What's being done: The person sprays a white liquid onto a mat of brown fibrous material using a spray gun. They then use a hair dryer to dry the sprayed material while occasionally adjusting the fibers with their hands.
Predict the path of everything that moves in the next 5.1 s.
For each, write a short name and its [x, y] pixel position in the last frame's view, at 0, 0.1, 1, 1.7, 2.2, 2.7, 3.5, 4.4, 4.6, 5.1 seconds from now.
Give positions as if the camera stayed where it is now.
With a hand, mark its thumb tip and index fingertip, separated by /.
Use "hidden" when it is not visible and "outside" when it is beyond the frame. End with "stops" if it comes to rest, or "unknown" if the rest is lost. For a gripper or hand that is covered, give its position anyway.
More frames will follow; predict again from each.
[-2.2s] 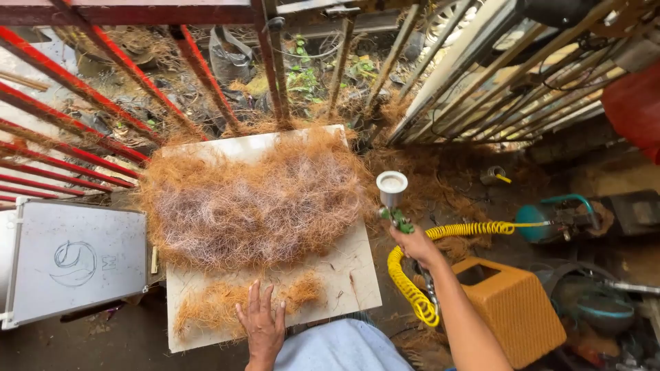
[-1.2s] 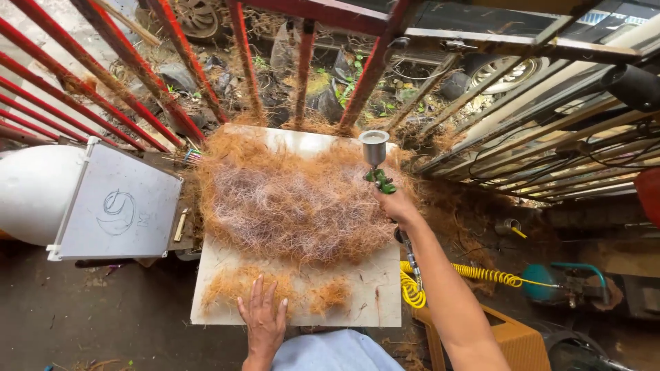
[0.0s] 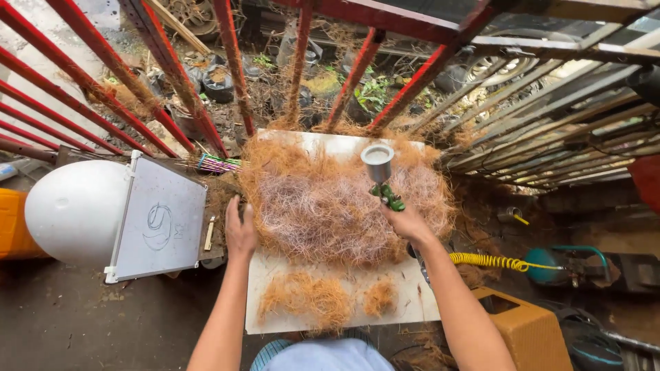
green-handled spray gun with top cup and yellow hose: [384, 188] [379, 177] [297, 187] [278, 213] [299, 258] [406, 273] [491, 249] [402, 243] [427, 237] [472, 235]
left hand: [248, 203]/[238, 195] [246, 187]/[238, 181] [226, 194]/[235, 195] [212, 232]/[225, 229] [208, 261]/[222, 255] [246, 262]/[242, 251] [367, 287]/[354, 266] [364, 319]/[353, 299] [359, 321]/[350, 299] [385, 308]/[380, 289]
right hand: [378, 204]/[383, 212] [372, 197]/[376, 204] [301, 211]/[307, 213] [285, 240]/[289, 237] [306, 284]/[314, 281] [399, 290]/[399, 284] [477, 262]/[481, 281] [410, 263]/[418, 266] [431, 258]/[428, 242] [476, 255]/[470, 248]

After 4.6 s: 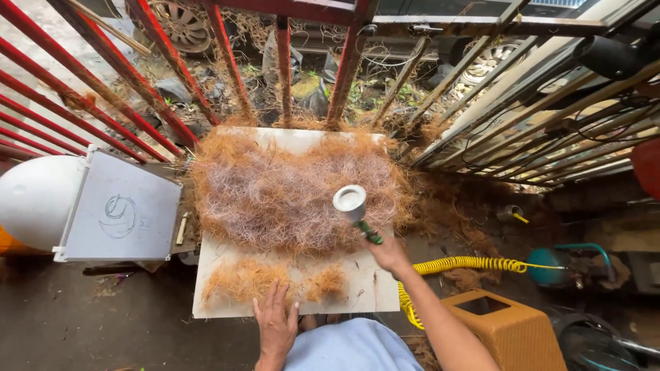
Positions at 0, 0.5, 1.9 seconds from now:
green-handled spray gun with top cup and yellow hose: [360, 220] [417, 220] [365, 133]
left hand: [296, 306]/[287, 284] [318, 291]/[311, 272] [397, 279]/[381, 274]
right hand: [360, 240]/[364, 226] [418, 240]/[417, 234] [378, 145]/[379, 145]

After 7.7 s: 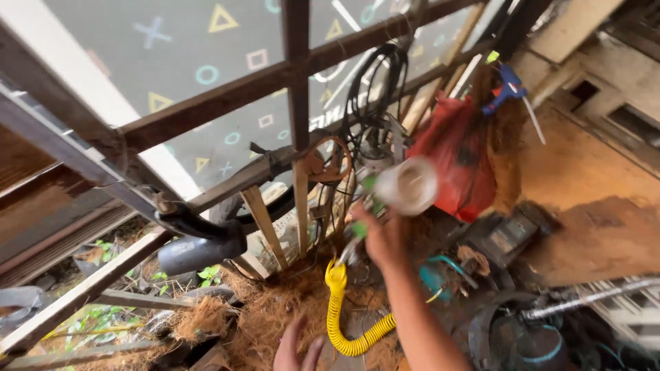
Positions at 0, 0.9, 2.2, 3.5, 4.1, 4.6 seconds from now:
green-handled spray gun with top cup and yellow hose: [384, 196] [315, 262] [358, 224] [338, 261] [320, 287] [328, 289]
grey spray gun with metal canister: [377, 160] [377, 160] [439, 134] [386, 182] [340, 186] [340, 183]
left hand: [332, 328]/[311, 297] [323, 285]/[315, 293] [363, 234]/[349, 221] [339, 266]/[336, 268] [327, 295]/[314, 286] [332, 299]/[315, 289]
right hand: [356, 206]/[374, 187] [407, 171]/[420, 159] [462, 132]/[460, 140] [402, 174]/[406, 187] [364, 166]/[365, 180] [357, 158]/[357, 168]

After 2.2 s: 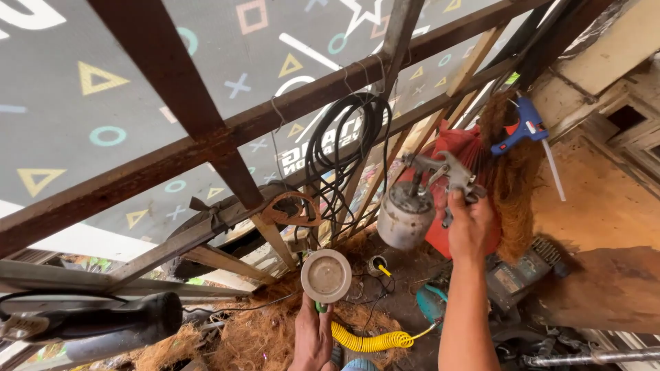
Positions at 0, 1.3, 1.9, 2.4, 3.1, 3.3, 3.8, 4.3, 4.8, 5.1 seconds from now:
green-handled spray gun with top cup and yellow hose: [325, 285] [302, 323] [283, 345] [294, 346] [298, 346] [297, 348] [298, 345] [300, 345] [299, 343] [325, 309]
grey spray gun with metal canister: [421, 201] [354, 254] [298, 259] [300, 254] [304, 251] [304, 252] [325, 246] [314, 252] [302, 244] [302, 235]
left hand: [328, 302]/[317, 278] [300, 333]/[301, 328] [288, 358]/[278, 342] [296, 361]/[280, 342] [298, 359]/[283, 339] [298, 358]/[283, 338] [300, 360]/[283, 341] [303, 358]/[287, 337] [298, 358]/[287, 336] [321, 330]/[321, 339]
right hand: [455, 190]/[452, 197] [377, 238]/[382, 252] [328, 230]/[331, 243] [321, 218]/[322, 227] [320, 217]/[324, 225] [317, 219]/[320, 227] [344, 218]/[342, 222] [335, 215]/[337, 222] [315, 227]/[315, 230] [325, 227]/[333, 225]

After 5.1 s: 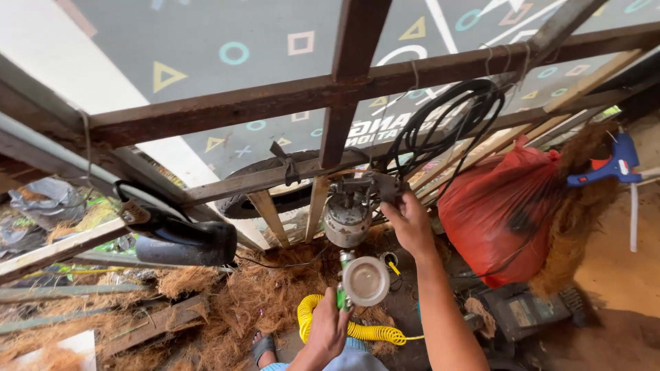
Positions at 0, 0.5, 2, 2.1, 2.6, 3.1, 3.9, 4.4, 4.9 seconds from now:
green-handled spray gun with top cup and yellow hose: [357, 283] [443, 226] hidden hidden hidden hidden hidden hidden hidden
left hand: [350, 301]/[346, 310] [420, 252]/[416, 252] outside outside outside outside outside outside outside
right hand: [383, 206]/[389, 207] [422, 251]/[424, 238] unknown

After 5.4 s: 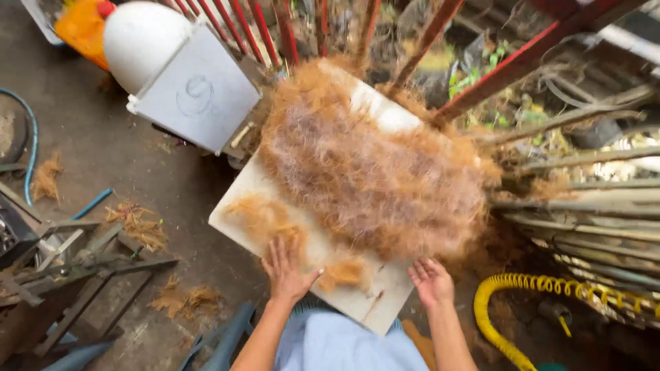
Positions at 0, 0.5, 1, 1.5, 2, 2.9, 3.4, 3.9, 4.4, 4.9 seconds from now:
large mat of brown fibers: [371, 173] [371, 173] [371, 173] [377, 173] [366, 173] [379, 171] [389, 170] stops
small bunch of loose brown fibers: [280, 235] [333, 302] [399, 323] [361, 297] [356, 295] [338, 290] [347, 303] [352, 303] [352, 303] [349, 298]
left hand: [323, 269]/[296, 236] [352, 330]/[346, 328] [382, 315]/[371, 284] [295, 163]/[294, 167] [290, 169]/[294, 163] unknown
right hand: [425, 262]/[426, 261] [346, 312]/[343, 296] [410, 331]/[411, 311] [369, 292]/[386, 276] [420, 256]/[418, 254] [341, 286]/[357, 269] [358, 295]/[374, 283] [427, 260]/[429, 260] [391, 263]/[407, 252] [345, 308]/[356, 297]

